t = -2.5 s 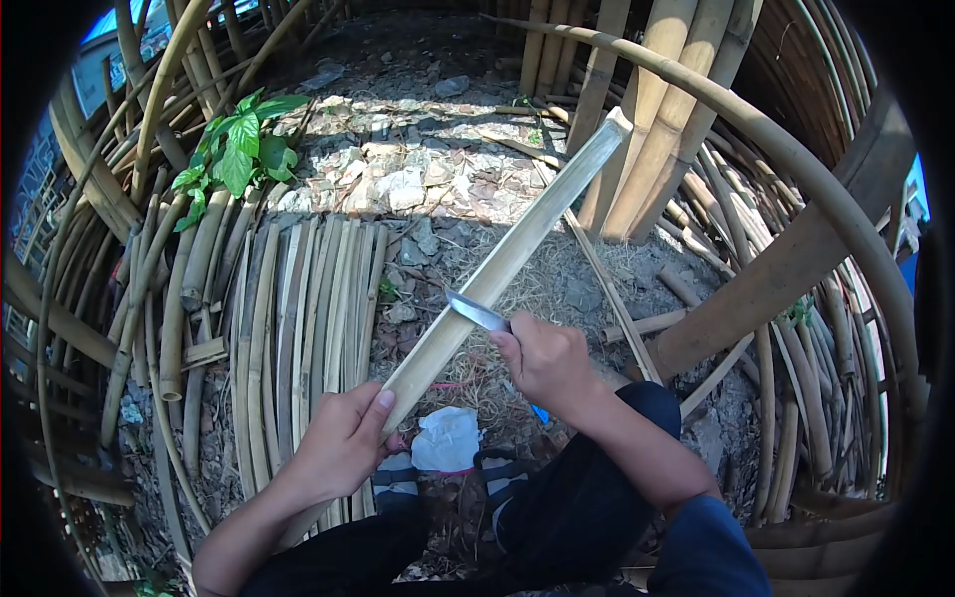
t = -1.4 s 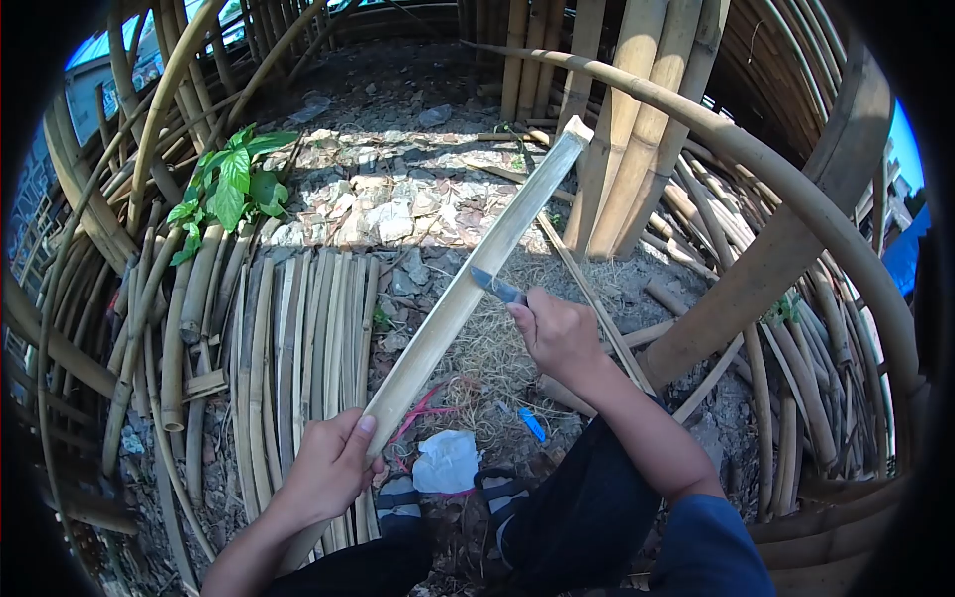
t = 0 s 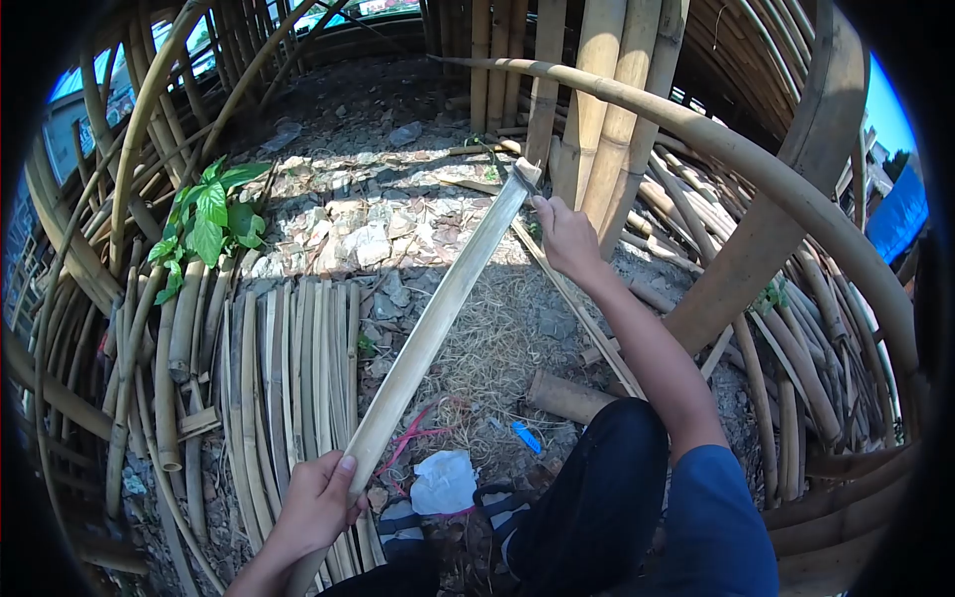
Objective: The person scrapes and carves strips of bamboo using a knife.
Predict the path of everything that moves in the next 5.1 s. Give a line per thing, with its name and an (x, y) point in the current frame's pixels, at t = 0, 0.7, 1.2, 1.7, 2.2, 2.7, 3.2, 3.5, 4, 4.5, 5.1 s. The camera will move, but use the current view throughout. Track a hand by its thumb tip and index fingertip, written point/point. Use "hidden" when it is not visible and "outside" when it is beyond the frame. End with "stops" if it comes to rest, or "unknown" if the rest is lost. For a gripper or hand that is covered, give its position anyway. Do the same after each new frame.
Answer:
long flat bamboo strip: (427, 337) (432, 337) (441, 334) (438, 333) (439, 341) (434, 349) (438, 366) (433, 371) (440, 370) (420, 362) (405, 360)
knife with green handle: (537, 196) (529, 227) (552, 210) (510, 265) (573, 228) (523, 254) (542, 248) (529, 252) (524, 284) (567, 242) (601, 248)
left hand: (351, 459)/(365, 485) (353, 459)/(368, 485) (360, 457)/(376, 482) (355, 456)/(368, 488) (361, 459)/(371, 490) (360, 465)/(362, 501) (368, 464)/(371, 493) (365, 467)/(368, 498) (366, 471)/(370, 499) (354, 464)/(359, 494) (348, 443)/(357, 477)
right hand: (538, 202)/(550, 216) (531, 232)/(542, 242) (548, 213)/(558, 226) (516, 239)/(529, 248) (582, 225)/(574, 249) (532, 241)/(541, 258) (539, 251)/(552, 272) (530, 256)/(541, 276) (517, 290)/(533, 284) (564, 241)/(576, 259) (613, 225)/(577, 232)

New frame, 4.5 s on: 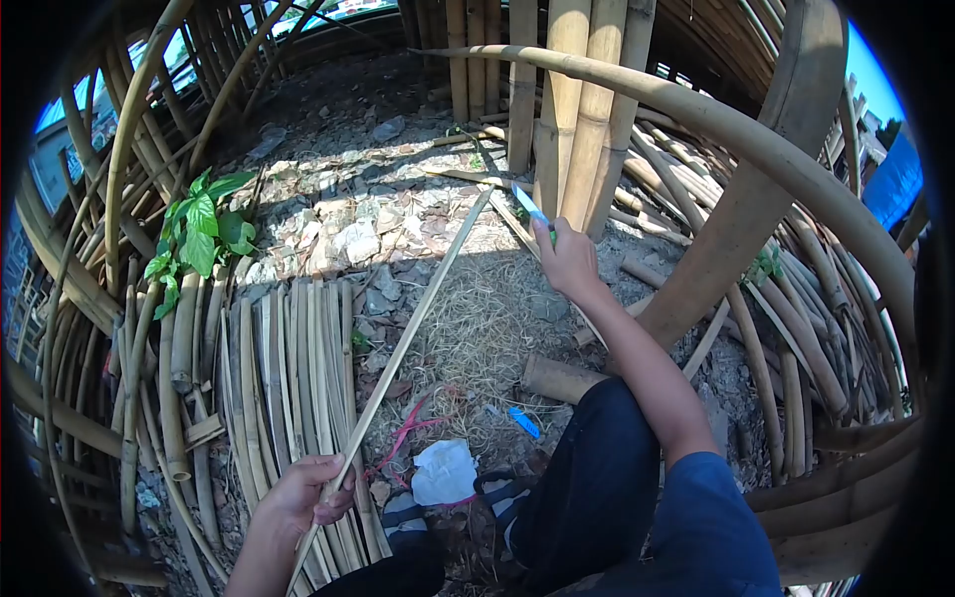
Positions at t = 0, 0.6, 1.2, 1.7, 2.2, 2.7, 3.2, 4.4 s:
long flat bamboo strip: (398, 352) (385, 352) (363, 382) (407, 375) (392, 368) (402, 378) (395, 370) (402, 359)
knife with green handle: (543, 222) (575, 226) (478, 341) (403, 441) (414, 403) (393, 449) (407, 407) (408, 411)
left hand: (340, 456)/(346, 486) (335, 436)/(345, 469) (333, 395)/(363, 433) (372, 418)/(386, 446) (358, 418)/(373, 441) (367, 424)/(373, 442) (356, 424)/(365, 437) (354, 420)/(369, 443)
right hand: (538, 222)/(554, 239) (585, 201)/(550, 211) (490, 308)/(468, 357) (386, 454)/(421, 440) (396, 417)/(432, 410) (376, 463)/(413, 450) (393, 423)/(426, 415) (393, 422)/(425, 412)

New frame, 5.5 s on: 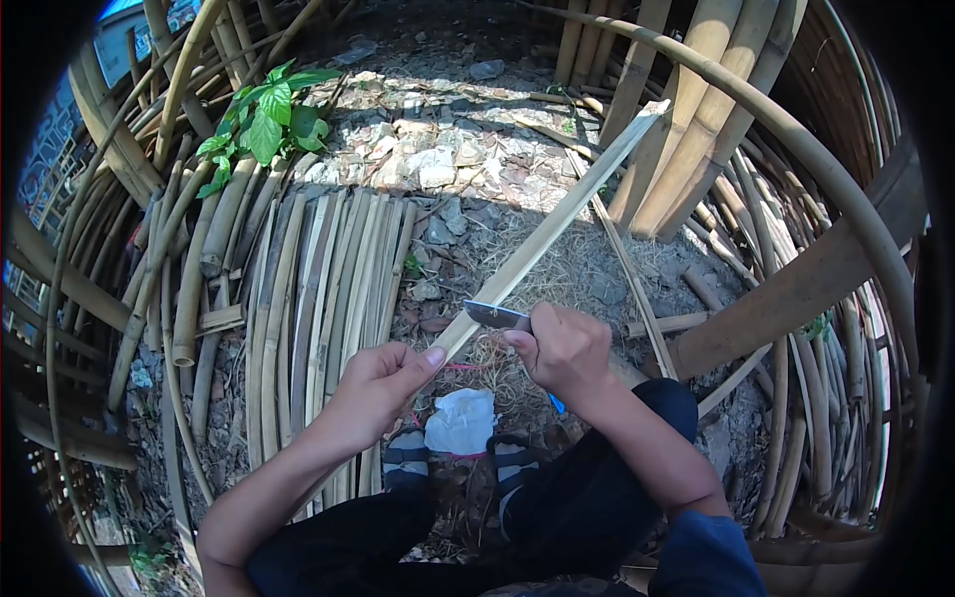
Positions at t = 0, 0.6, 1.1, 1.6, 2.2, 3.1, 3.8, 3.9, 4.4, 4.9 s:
long flat bamboo strip: (497, 288) (520, 281) (520, 270) (521, 281) (514, 287) (520, 291) (517, 297) (519, 294) (507, 295) (504, 291)
knife with green handle: (525, 322) (555, 293) (608, 215) (648, 168) (606, 222) (630, 198) (642, 204) (571, 250) (525, 340) (589, 251)
left hand: (438, 348)/(423, 387) (445, 372)/(417, 409) (437, 374)/(411, 413) (436, 377)/(411, 418) (431, 381)/(407, 422) (439, 386)/(414, 425) (439, 386)/(415, 418) (442, 388)/(419, 416) (441, 391)/(410, 410) (435, 391)/(403, 411)
right hand: (505, 328)/(541, 332) (544, 297)/(570, 311) (600, 224)/(618, 242) (652, 177)/(655, 201) (604, 225)/(618, 241) (629, 202)/(638, 225) (645, 204)/(636, 237) (576, 255)/(587, 281) (506, 349)/(542, 349) (583, 261)/(602, 280)

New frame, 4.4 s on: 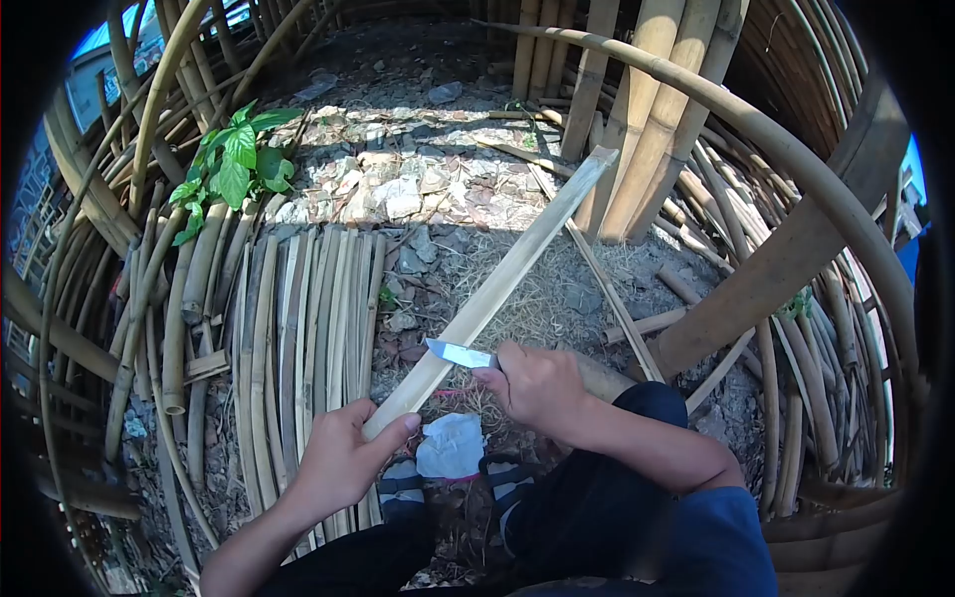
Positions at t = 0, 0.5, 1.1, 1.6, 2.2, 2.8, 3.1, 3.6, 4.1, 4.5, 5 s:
long flat bamboo strip: (469, 321) (464, 318) (475, 322) (467, 311) (474, 323) (477, 309) (471, 303) (476, 323) (484, 324) (488, 329) (477, 333)
knife with green handle: (492, 363) (547, 267) (548, 258) (524, 301) (610, 190) (512, 317) (531, 289) (597, 195) (602, 187) (622, 194) (664, 183)
left hand: (413, 420)/(389, 441) (408, 420)/(382, 442) (414, 420)/(391, 443) (401, 418)/(383, 452) (404, 421)/(386, 458) (401, 413)/(383, 456) (395, 409)/(379, 450) (403, 418)/(387, 456) (410, 415)/(393, 457) (413, 419)/(395, 461) (401, 425)/(383, 464)
right hand: (474, 374)/(510, 369) (542, 278)/(565, 294) (553, 265)/(563, 288) (511, 314)/(541, 319) (610, 197)/(613, 225) (503, 325)/(535, 330) (514, 296)/(545, 305) (602, 198)/(608, 225) (606, 194)/(616, 221) (610, 198)/(628, 215) (657, 182)/(668, 208)

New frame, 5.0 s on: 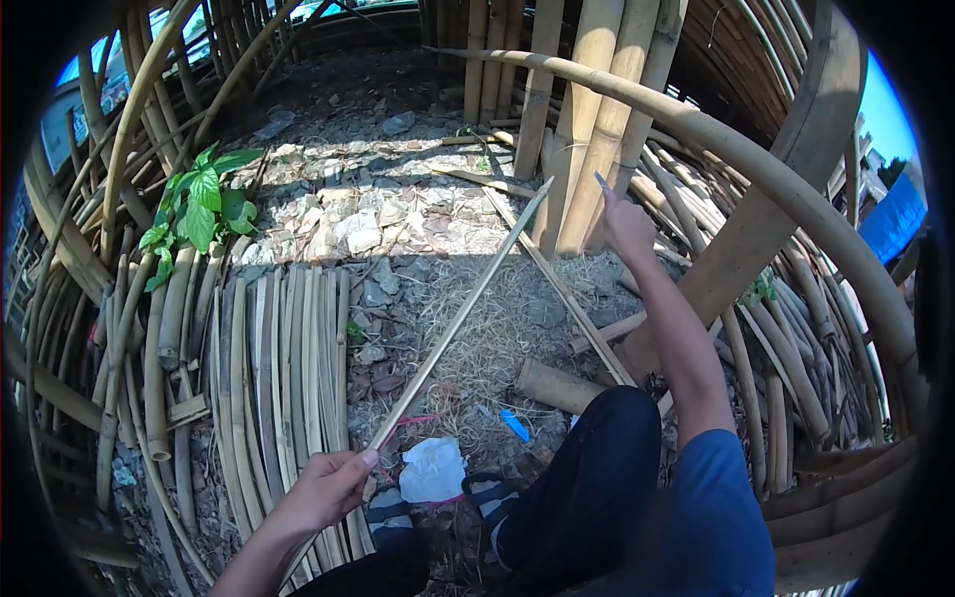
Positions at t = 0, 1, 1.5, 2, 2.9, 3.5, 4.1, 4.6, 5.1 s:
long flat bamboo strip: (434, 357) (426, 379) (415, 376) (417, 384) (412, 378) (426, 381) (416, 370) (428, 382) (426, 368)
knife with green handle: (609, 193) (391, 470) (402, 443) (391, 468) (412, 440) (400, 464) (415, 437) (406, 449) (438, 393)
left hand: (373, 449)/(360, 487) (372, 429)/(386, 457) (368, 427)/(382, 449) (374, 431)/(380, 456) (365, 446)/(377, 444) (373, 439)/(385, 456) (361, 441)/(375, 447) (370, 448)/(380, 456) (361, 444)/(371, 466)
right hand: (602, 192)/(616, 216) (391, 469)/(407, 495) (400, 441)/(415, 468) (389, 468)/(409, 493) (409, 439)/(425, 462) (398, 463)/(420, 488) (414, 433)/(432, 459) (406, 442)/(429, 470) (439, 387)/(454, 420)

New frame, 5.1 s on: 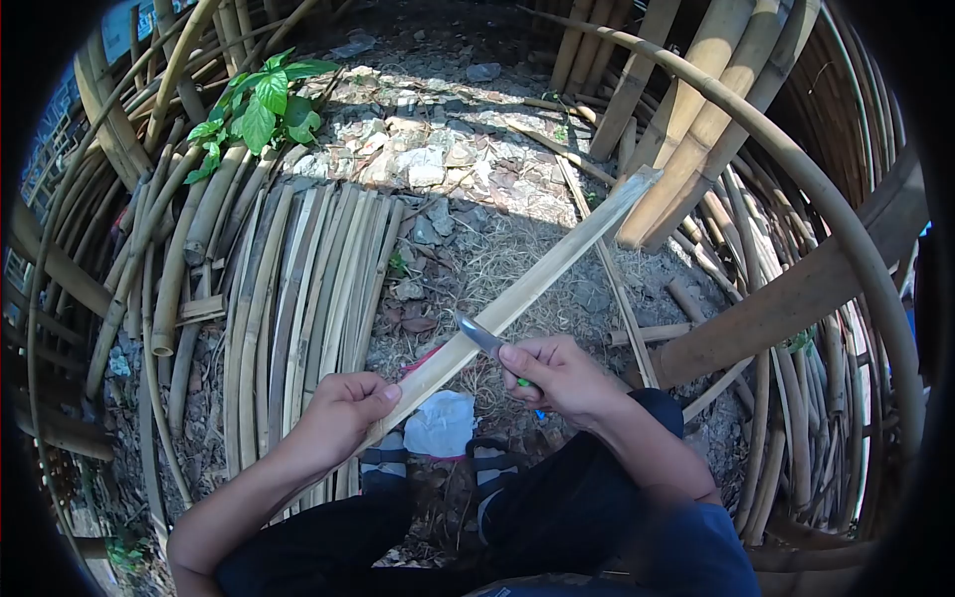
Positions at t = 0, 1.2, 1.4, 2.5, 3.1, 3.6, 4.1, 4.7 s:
knife with green handle: (500, 351) (586, 263) (480, 377) (493, 361) (475, 381) (547, 297) (500, 347) (508, 344)
left hand: (399, 387)/(402, 413) (377, 389)/(386, 416) (388, 388)/(396, 415) (389, 386)/(394, 420) (388, 396)/(399, 423) (386, 403)/(386, 433) stops
right hand: (504, 345)/(508, 384) (584, 273)/(579, 312) (486, 364)/(493, 402) (494, 356)/(499, 389) (478, 380)/(486, 414) (553, 299)/(554, 337) (500, 346)/(503, 378) (508, 338)/(515, 376)

